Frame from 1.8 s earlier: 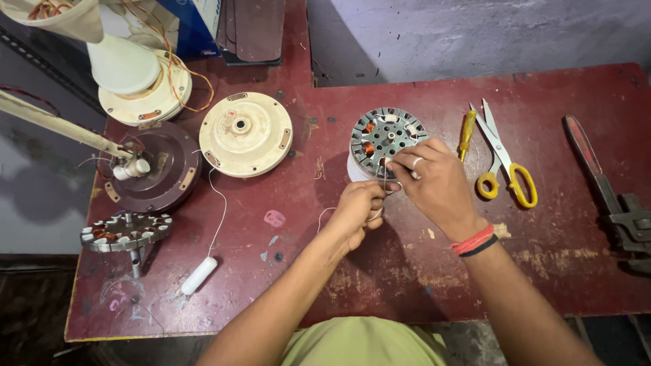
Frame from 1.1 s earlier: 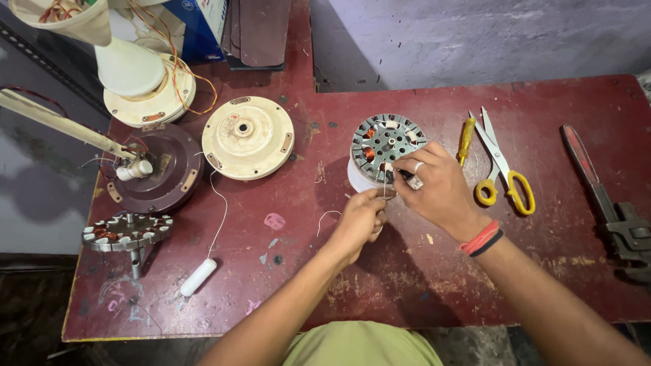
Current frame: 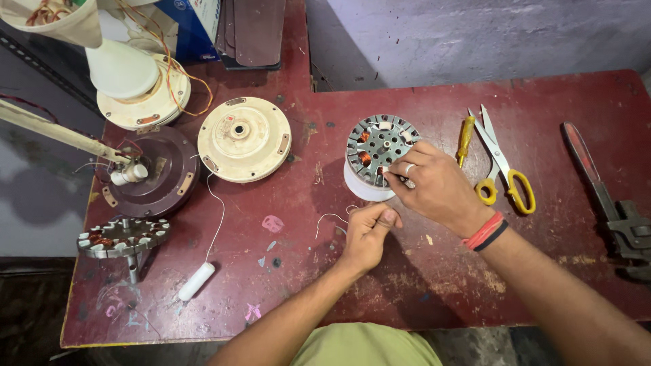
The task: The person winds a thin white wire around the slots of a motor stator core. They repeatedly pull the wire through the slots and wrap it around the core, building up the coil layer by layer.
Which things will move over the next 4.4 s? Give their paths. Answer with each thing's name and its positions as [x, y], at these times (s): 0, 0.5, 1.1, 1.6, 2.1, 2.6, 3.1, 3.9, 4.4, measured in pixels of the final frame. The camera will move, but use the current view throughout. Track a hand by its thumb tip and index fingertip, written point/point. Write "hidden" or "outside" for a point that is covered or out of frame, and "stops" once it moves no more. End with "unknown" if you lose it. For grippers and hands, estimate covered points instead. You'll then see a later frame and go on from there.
thin white wire: [351, 210] [355, 212] [352, 215] [352, 215] [359, 227] [292, 221] [296, 221] [367, 234] [321, 216]
left hand: [395, 210]/[396, 225] [408, 221]/[406, 233] [410, 231]/[404, 236] [410, 225]/[406, 235] [400, 262]/[392, 266] [126, 177]/[136, 188] [234, 179]/[239, 174] [366, 212]/[371, 201] [373, 171]/[363, 163]
right hand: [388, 178]/[394, 174] [388, 179]/[396, 175] [387, 176]/[396, 172] [389, 178]/[395, 173] [382, 246]/[376, 215] [378, 249]/[382, 244] [385, 251]/[384, 222] [387, 226]/[393, 221] [376, 201]/[387, 191]

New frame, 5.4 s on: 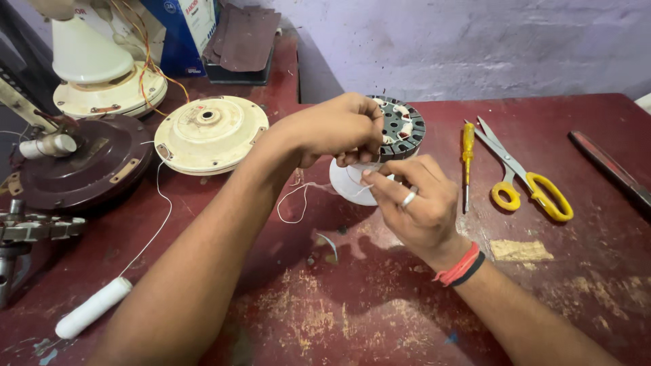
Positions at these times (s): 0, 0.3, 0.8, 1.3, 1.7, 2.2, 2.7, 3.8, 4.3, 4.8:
thin white wire: [315, 186] [348, 190] [355, 163] [353, 161] [345, 173] [348, 171] [355, 164] [354, 172] [345, 176] [375, 160]
left hand: [377, 144]/[375, 142] [356, 109]/[364, 105] [370, 129]/[389, 129] [375, 132]/[392, 130] [366, 128]/[375, 124] [341, 104]/[345, 99] [318, 129]/[328, 125] [371, 100]/[374, 105] [380, 154]/[381, 156] [386, 157]/[393, 151]
right hand: [372, 178]/[369, 171] [401, 147]/[402, 151] [414, 136]/[404, 144] [395, 138]/[395, 137] [376, 149]/[381, 133] [371, 159]/[376, 154] [379, 163]/[378, 158] [351, 197]/[353, 196] [379, 182]/[384, 178] [393, 166]/[397, 141]

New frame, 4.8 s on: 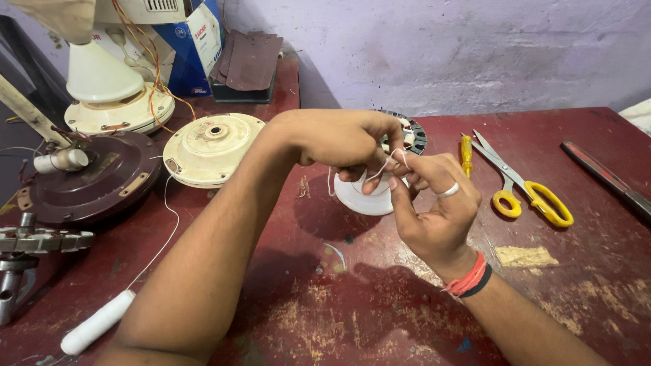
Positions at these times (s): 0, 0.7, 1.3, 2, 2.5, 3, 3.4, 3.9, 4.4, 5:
thin white wire: [378, 171] [367, 177] [351, 204] [416, 201] [419, 180] [398, 191] [392, 189] [404, 183] [358, 181] [343, 121]
left hand: [389, 168]/[395, 162] [374, 140]/[389, 126] [355, 145]/[333, 165] [385, 208]/[398, 193] [396, 187]/[397, 191] [410, 179]/[408, 186] [413, 177]/[399, 183] [380, 188]/[385, 188] [329, 237]/[336, 238] [300, 57]/[313, 58]
right hand: [396, 176]/[401, 151] [390, 187]/[416, 161] [339, 276]/[369, 283] [470, 217]/[524, 215] [480, 189]/[520, 188] [457, 187]/[491, 185] [445, 194]/[481, 199] [453, 197]/[490, 207] [372, 193]/[386, 160] [388, 190]/[388, 194]

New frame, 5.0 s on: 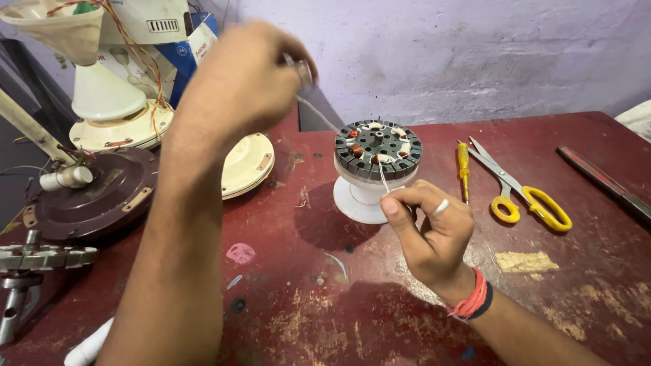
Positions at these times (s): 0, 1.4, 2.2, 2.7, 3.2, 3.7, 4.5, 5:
thin white wire: [341, 132] [308, 246] [321, 177] [399, 71] [331, 75] [394, 173] [417, 194] [417, 191]
left hand: [297, 73]/[310, 73] [296, 186]/[277, 196] [310, 141]/[312, 116] [297, 2]/[307, 21] [269, 28]/[252, 63] [327, 124]/[348, 120] [352, 153]/[356, 152] [353, 154]/[363, 155]
right hand: [387, 199]/[387, 202] [350, 215]/[374, 179] [463, 148]/[459, 151] [523, 128]/[520, 137] [502, 130]/[497, 142] [567, 128]/[554, 139] [542, 132]/[531, 144] [533, 131]/[524, 144]

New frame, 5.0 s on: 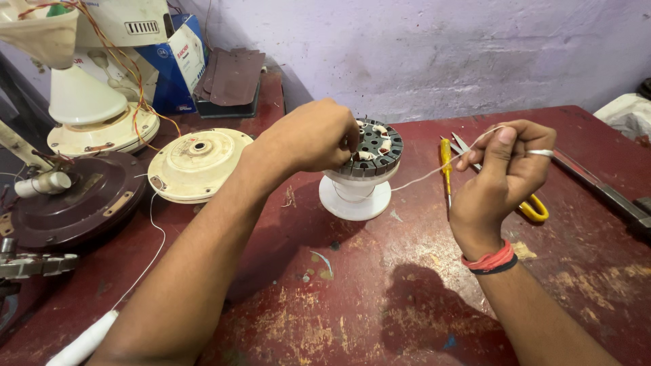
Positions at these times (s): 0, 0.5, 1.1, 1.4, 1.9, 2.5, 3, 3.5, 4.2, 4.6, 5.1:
thin white wire: [402, 187] [397, 188] [360, 172] [356, 176] [335, 166] [340, 166] [370, 174] [372, 191] [345, 198] [343, 190] [348, 175]
left hand: [338, 152]/[348, 153] [348, 133]/[354, 128] [318, 95]/[326, 96] [334, 135]/[331, 123] [320, 111]/[316, 106] [314, 129]/[305, 139] [342, 139]/[304, 161] [321, 92]/[321, 106] [301, 144]/[285, 151] [300, 134]/[291, 135] [319, 125]/[311, 122]
right hand: [510, 125]/[502, 138] [473, 131]/[467, 138] [406, 153]/[401, 153] [406, 154]/[403, 154] [406, 155]/[402, 154] [406, 154]/[402, 155] [496, 171]/[500, 159] [506, 181]/[511, 174] [457, 156]/[457, 154] [429, 151]/[431, 148] [430, 151]/[431, 148]

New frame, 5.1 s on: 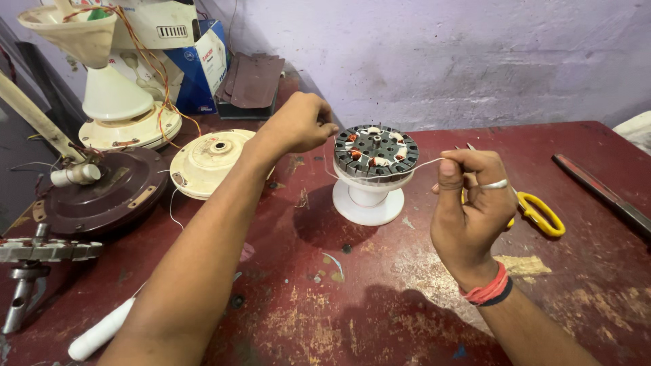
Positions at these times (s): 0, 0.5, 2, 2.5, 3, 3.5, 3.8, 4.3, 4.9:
thin white wire: [361, 180] [345, 215] [318, 180] [326, 185] [336, 178] [336, 183] [358, 175] [354, 168] [345, 171]
left hand: [334, 130]/[326, 127] [313, 158]/[313, 152] [340, 156]/[344, 139] [360, 143]/[371, 138] [373, 156]/[378, 153] [372, 155]/[379, 153] [372, 152]/[378, 147] [349, 113]/[346, 116] [337, 63]/[335, 73]
right hand: [445, 160]/[446, 157] [448, 161]/[448, 158] [402, 161]/[397, 161] [413, 154]/[409, 157] [416, 152]/[406, 160] [407, 155]/[402, 159] [382, 169]/[386, 162] [373, 181]/[374, 185] [355, 182]/[359, 161]

